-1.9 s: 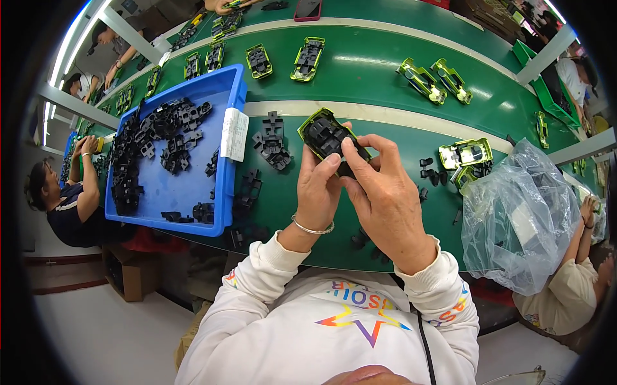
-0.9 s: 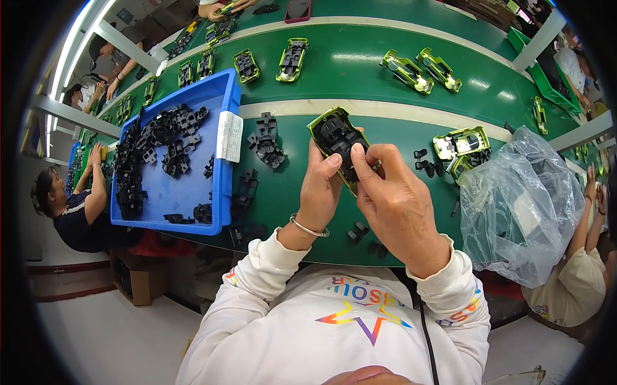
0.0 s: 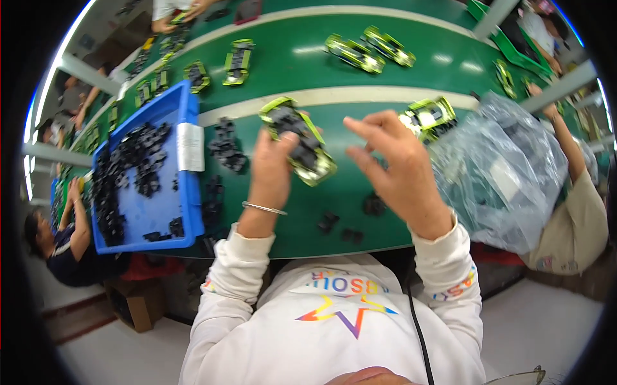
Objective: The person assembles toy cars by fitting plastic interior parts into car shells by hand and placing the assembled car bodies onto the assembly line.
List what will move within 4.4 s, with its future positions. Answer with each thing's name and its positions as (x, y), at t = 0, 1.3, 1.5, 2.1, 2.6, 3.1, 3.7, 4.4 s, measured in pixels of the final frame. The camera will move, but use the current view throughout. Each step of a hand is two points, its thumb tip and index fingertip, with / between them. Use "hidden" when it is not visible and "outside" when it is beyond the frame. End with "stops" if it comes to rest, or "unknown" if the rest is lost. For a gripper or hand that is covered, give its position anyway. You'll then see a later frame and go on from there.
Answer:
lime green car shell with black interior: (297, 141) (296, 134) (297, 136) (306, 144) (286, 104) (250, 62) (238, 60) (238, 60)
lime green car shell: (354, 54) (354, 54) (354, 54) (354, 54) (354, 54) (354, 54) (354, 54) (223, 66)
small black seat piece: hidden (309, 142) (304, 148) (304, 145) (286, 105) hidden hidden hidden
left hand: (294, 135)/(294, 112) (309, 154)/(292, 110) (307, 159)/(292, 111) (304, 154)/(299, 113) (281, 101)/(282, 91) (246, 57)/(244, 53) (307, 64)/(302, 74) (217, 53)/(226, 50)
right hand: (355, 153)/(354, 125) (322, 135)/(321, 130) (318, 138)/(317, 134) (315, 142)/(320, 140) (348, 125)/(345, 123) (351, 153)/(349, 146) (379, 196)/(384, 178) (309, 186)/(299, 168)

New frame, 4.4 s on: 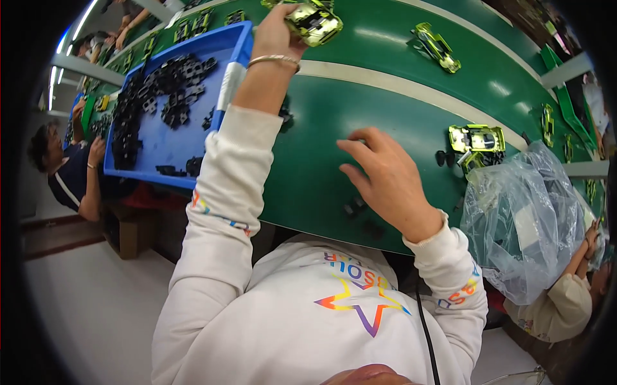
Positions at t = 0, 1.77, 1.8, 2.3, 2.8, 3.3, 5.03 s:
lime green car shell: (307, 17) (302, 121) (307, 122) (339, 122) (354, 109) (349, 98) (345, 123)
black plastic car interior: hidden (388, 115) (387, 118) (370, 150) (380, 142) (353, 114) (342, 122)
left hand: (292, 5)/(302, 5) (302, 106)/(331, 101) (305, 101)/(335, 98) (328, 102)/(356, 100) (330, 97)/(362, 94) (327, 109)/(362, 104) (341, 130)/(345, 106)
right hand: (350, 170)/(347, 148) (410, 120)/(402, 111) (410, 122)/(401, 113) (377, 174)/(385, 130) (386, 176)/(399, 136) (358, 147)/(374, 115) (367, 158)/(363, 126)

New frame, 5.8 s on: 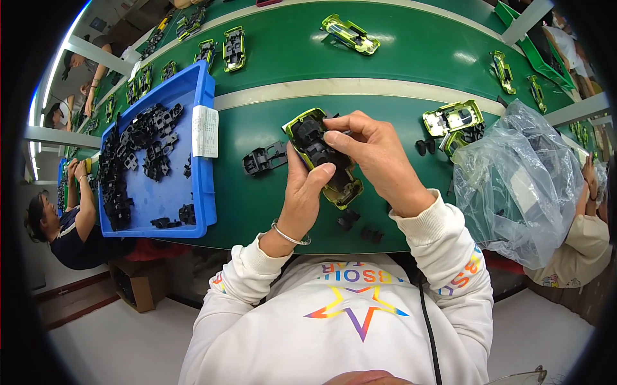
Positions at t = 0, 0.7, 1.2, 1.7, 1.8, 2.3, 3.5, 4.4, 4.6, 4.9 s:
lime green car shell: (323, 157) (308, 145) (303, 146) (314, 154) (322, 157) (316, 145) (309, 129) (298, 142) stops
black plastic car interior: (319, 147) (309, 137) (302, 140) (315, 144) (321, 146) (317, 136) (307, 118) (309, 130) stops
small black seat piece: (425, 146) (425, 146) (425, 146) (425, 146) (425, 146) (425, 146) (421, 138) (331, 144) (326, 143) (321, 144)
left hand: (327, 167)/(317, 130) (282, 134)/(317, 124) (278, 145)/(305, 133) (311, 154)/(318, 128) (312, 153)/(321, 129) (316, 148)/(318, 125) (310, 125)/(312, 97) (326, 157)/(299, 107) (330, 155)/(301, 108) (323, 150)/(303, 110)
right hand: (329, 137)/(322, 129) (329, 177)/(322, 145) (322, 182)/(310, 147) (336, 185)/(326, 148) (340, 190)/(326, 151) (336, 182)/(329, 147) (425, 152)/(418, 139) (344, 132)/(339, 129) (338, 128)/(337, 128) (332, 136)/(340, 131)

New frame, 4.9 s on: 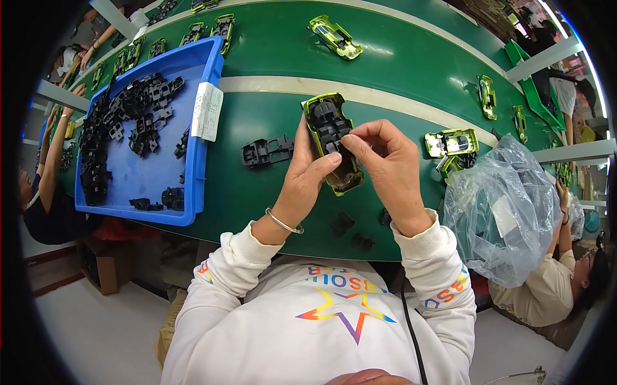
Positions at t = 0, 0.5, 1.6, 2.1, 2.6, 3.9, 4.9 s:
lime green car shell: (333, 142) (341, 151) (289, 10) (270, 32) stops
lime green car shell: (335, 37) (335, 37) (335, 37) (329, 33) (313, 112) (364, 148) (369, 151)
black plastic car interior: (331, 133) (338, 141) hidden (270, 30) stops
black plastic car interior: (374, 138) (374, 138) (374, 138) (374, 138) (411, 174) (352, 143) (346, 139)
left hand: (335, 153)/(317, 108) (329, 156)/(327, 124) (284, 21)/(268, 16) (309, 29)/(303, 37) (285, 108)/(289, 84) (297, 124)/(335, 111) (307, 130)/(337, 118)
right hand: (346, 141)/(353, 137) (342, 144)/(341, 139) (398, 163)/(394, 154) (368, 180)/(373, 151) (404, 136)/(402, 133) (346, 169)/(358, 139) (348, 172)/(346, 143)

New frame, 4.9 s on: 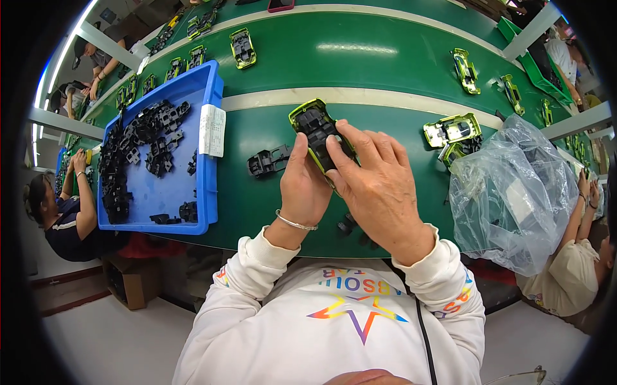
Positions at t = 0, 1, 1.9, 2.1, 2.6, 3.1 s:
lime green car shell: (320, 141) (325, 141) (310, 174) (311, 171) (322, 162) (328, 156)
black plastic car interior: (321, 138) (324, 134) (309, 166) (310, 162) (321, 154) (327, 149)
small black seat piece: hidden (393, 196) (400, 163) (400, 163) (390, 159) (359, 142)
small black seat piece: (347, 223) (347, 223) (375, 173) stops
left hand: (300, 136)/(329, 121) (319, 135)/(329, 113) (305, 173)/(316, 141) (306, 169)/(316, 137) (315, 159)/(325, 130) (321, 163)/(319, 126)
right hand: (343, 171)/(337, 143) (408, 200)/(397, 184) (396, 195)/(389, 177) (408, 168)/(409, 151) (391, 163)/(398, 150) (366, 157)/(374, 138)

